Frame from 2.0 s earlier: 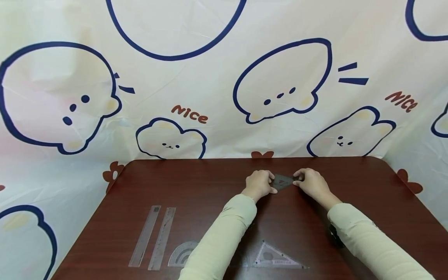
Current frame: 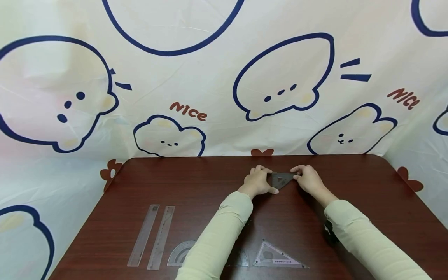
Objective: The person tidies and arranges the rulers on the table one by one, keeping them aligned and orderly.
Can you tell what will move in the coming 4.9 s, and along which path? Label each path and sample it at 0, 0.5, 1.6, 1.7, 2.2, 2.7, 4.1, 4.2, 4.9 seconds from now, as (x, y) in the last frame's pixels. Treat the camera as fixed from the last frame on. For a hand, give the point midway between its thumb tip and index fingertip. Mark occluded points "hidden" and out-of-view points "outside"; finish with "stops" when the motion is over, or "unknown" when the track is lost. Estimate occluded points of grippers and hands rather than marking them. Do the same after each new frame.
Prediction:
dark gray triangular set square: (281, 180) (281, 177) (287, 172) (289, 172) (295, 179) (302, 189) (319, 210) (320, 211) (326, 222)
left hand: (271, 180) (271, 177) (275, 173) (276, 174) (282, 182) (291, 192) (307, 209) (308, 210) (312, 224)
right hand: (288, 174) (289, 175) (297, 173) (298, 173) (305, 180) (313, 189) (330, 213) (331, 214) (336, 227)

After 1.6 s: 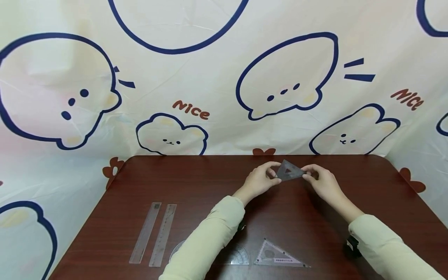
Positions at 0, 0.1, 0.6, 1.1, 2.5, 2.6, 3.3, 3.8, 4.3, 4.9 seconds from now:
dark gray triangular set square: (289, 171) (291, 172) (297, 179) (304, 189) (321, 210) (322, 210) (327, 222) (331, 235) (336, 245) (335, 248)
left hand: (277, 172) (278, 173) (284, 181) (293, 192) (308, 209) (310, 210) (314, 224) (317, 233) (323, 243) (321, 247)
right hand: (299, 173) (300, 173) (307, 179) (315, 189) (331, 213) (332, 214) (338, 227) (344, 237) (351, 251) (348, 253)

